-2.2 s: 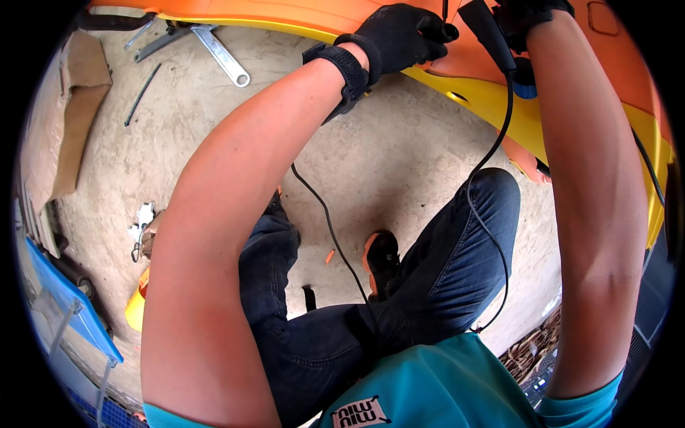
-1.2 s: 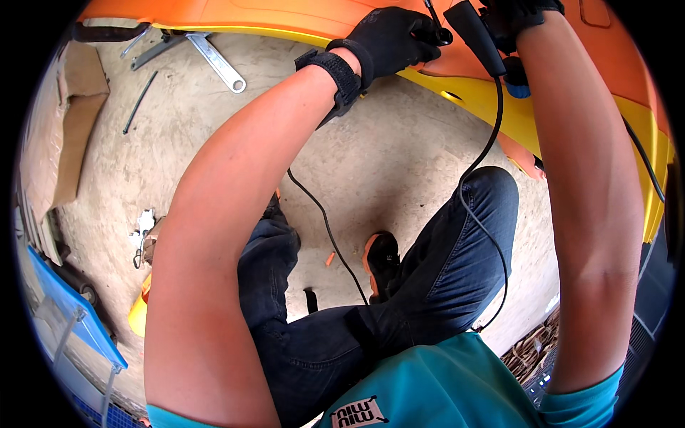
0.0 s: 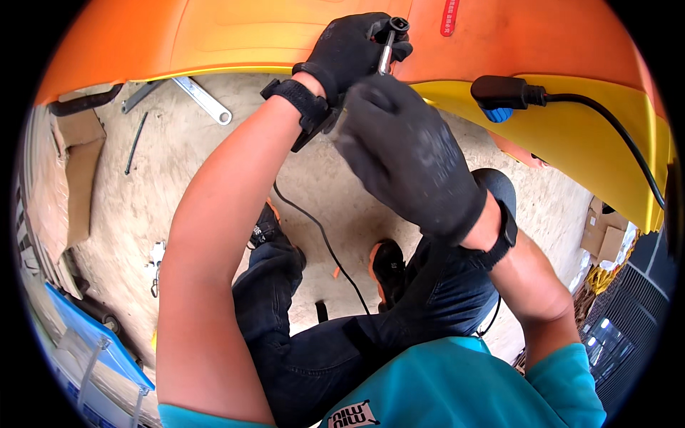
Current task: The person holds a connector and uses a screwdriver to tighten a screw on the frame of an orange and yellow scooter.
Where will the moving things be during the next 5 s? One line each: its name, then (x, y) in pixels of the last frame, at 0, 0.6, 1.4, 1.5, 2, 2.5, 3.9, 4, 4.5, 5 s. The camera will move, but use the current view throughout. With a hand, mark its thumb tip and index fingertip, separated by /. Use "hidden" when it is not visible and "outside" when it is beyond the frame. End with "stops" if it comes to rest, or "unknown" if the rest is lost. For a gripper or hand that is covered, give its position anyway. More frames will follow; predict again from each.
slim silver screwdriver: (384, 62) (438, 81) (438, 80) (437, 83) (399, 137) (364, 97) hidden hidden outside (409, 2)
black socket adapter with driver bit: (396, 31) (393, 38) (391, 47) (392, 47) (395, 44) (404, 43) (410, 32) stops
left hand: (400, 45)/(405, 37) (401, 56)/(403, 47) (408, 38)/(407, 34) (408, 37)/(406, 34) (403, 32)/(406, 34) (408, 30)/(404, 29) (406, 52)/(413, 41) (406, 54)/(412, 44) (412, 54)/(414, 47) (406, 54)/(401, 53)
right hand: (353, 137)/(356, 124) (476, 124)/(462, 120) (487, 118)/(469, 118) (487, 121)/(467, 122) (397, 193)/(377, 182) (336, 144)/(326, 139) unknown

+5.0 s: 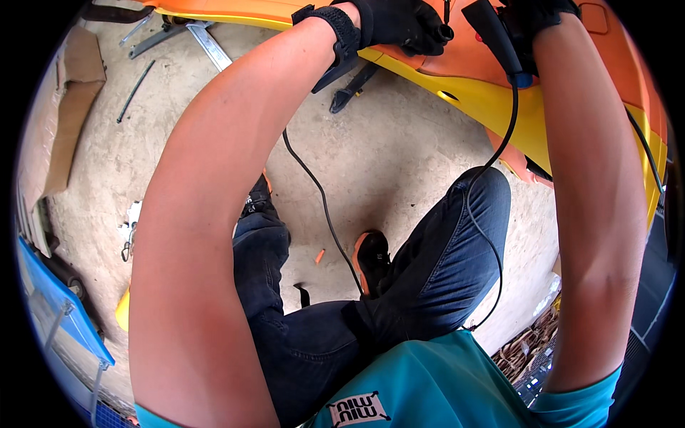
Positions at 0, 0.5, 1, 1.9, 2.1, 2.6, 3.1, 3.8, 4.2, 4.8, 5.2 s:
slim silver screwdriver: (446, 6) (443, 9) hidden hidden hidden (464, 74) (466, 70) (397, 145) (368, 155) (375, 154) (368, 157)
black socket adapter with driver bit: (444, 34) (447, 37) (452, 35) hidden hidden (442, 21) (428, 26) (434, 34) hidden hidden hidden
left hand: (438, 50)/(433, 48) (436, 52)/(431, 49) (428, 50)/(421, 46) (454, 37)/(457, 41) (462, 35)/(465, 41) (462, 26)/(466, 35) (447, 19)/(450, 28) (432, 35)/(446, 28) (433, 46)/(430, 35) (417, 52)/(437, 45) (433, 44)/(425, 32)
right hand: outside outside outside (382, 37)/(389, 31) (406, 46)/(396, 29) (482, 134)/(475, 119) (484, 131)/(469, 99) (420, 173)/(408, 165) (386, 181)/(380, 178) (389, 181)/(383, 176) (386, 184)/(377, 178)

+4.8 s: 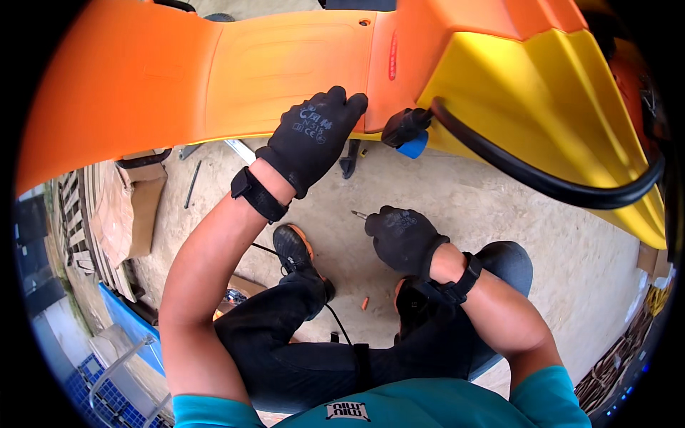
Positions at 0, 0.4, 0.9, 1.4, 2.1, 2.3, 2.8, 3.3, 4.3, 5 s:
left hand: (346, 123)/(358, 107) (363, 103)/(351, 97) (357, 112)/(350, 106) (363, 104)/(351, 98) (350, 106)/(353, 94) (355, 108)/(352, 90) (346, 112)/(351, 96) (345, 114)/(364, 95) (357, 109)/(349, 93) (352, 107)/(350, 89)

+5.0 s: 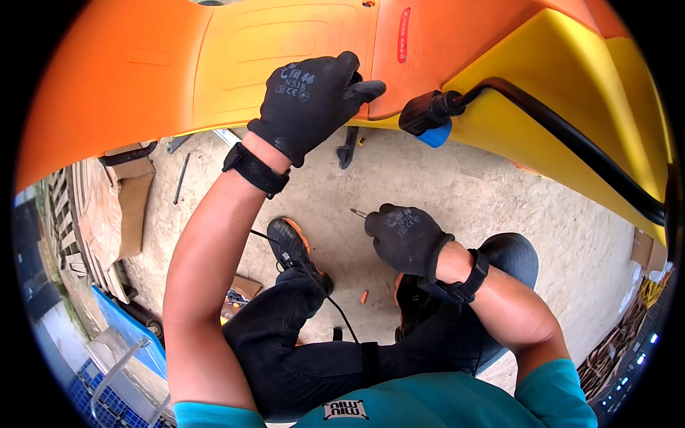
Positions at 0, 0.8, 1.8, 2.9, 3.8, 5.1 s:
left hand: (354, 91)/(352, 73) (360, 87)/(369, 68) (357, 92)/(361, 73) (374, 97)/(395, 78) (352, 90)/(358, 69) (348, 80)/(362, 65)

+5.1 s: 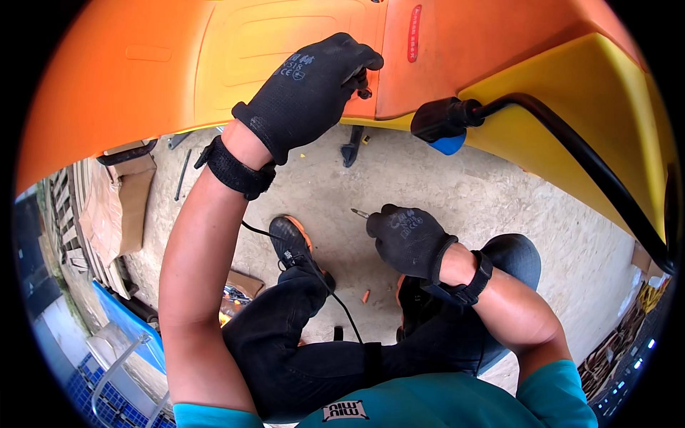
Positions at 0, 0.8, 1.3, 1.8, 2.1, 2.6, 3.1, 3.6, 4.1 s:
black socket adapter with driver bit: (362, 81) (363, 73) (363, 77) (354, 67) (363, 73) (358, 65) (365, 71) (359, 67) (362, 66)
left hand: (356, 80)/(371, 64) (368, 86)/(367, 69) (370, 83)/(376, 65) (375, 78)/(350, 76) (367, 81)/(376, 62) (374, 75)/(353, 68) (366, 78)/(377, 58) (372, 72)/(360, 65) (376, 80)/(369, 64)

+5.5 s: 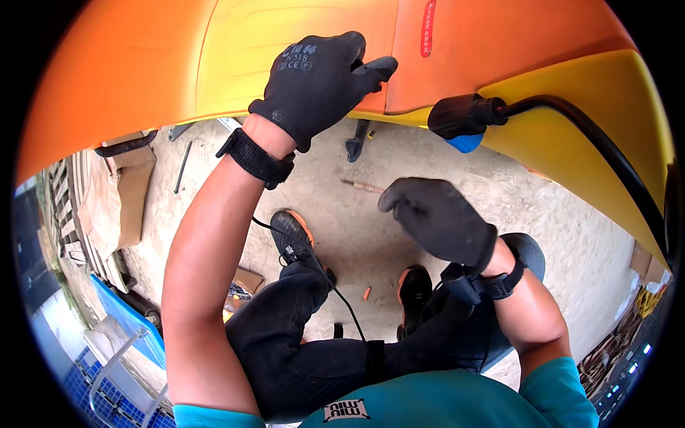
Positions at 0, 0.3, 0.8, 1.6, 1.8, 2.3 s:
slim silver screwdriver: (368, 187) (370, 162) (373, 170) (370, 174) (375, 170) (375, 179)
black socket adapter with driver bit: (359, 64) (356, 65) (353, 58) (327, 13) outside outside
left hand: (383, 68)/(348, 74) (375, 71)/(362, 67) (378, 64)/(352, 69) (335, 16)/(330, 8) outside outside
right hand: (401, 205)/(388, 201) (399, 198)/(385, 194) (389, 206)/(380, 199) (382, 210)/(376, 203) (387, 209)/(382, 200) (407, 204)/(395, 195)

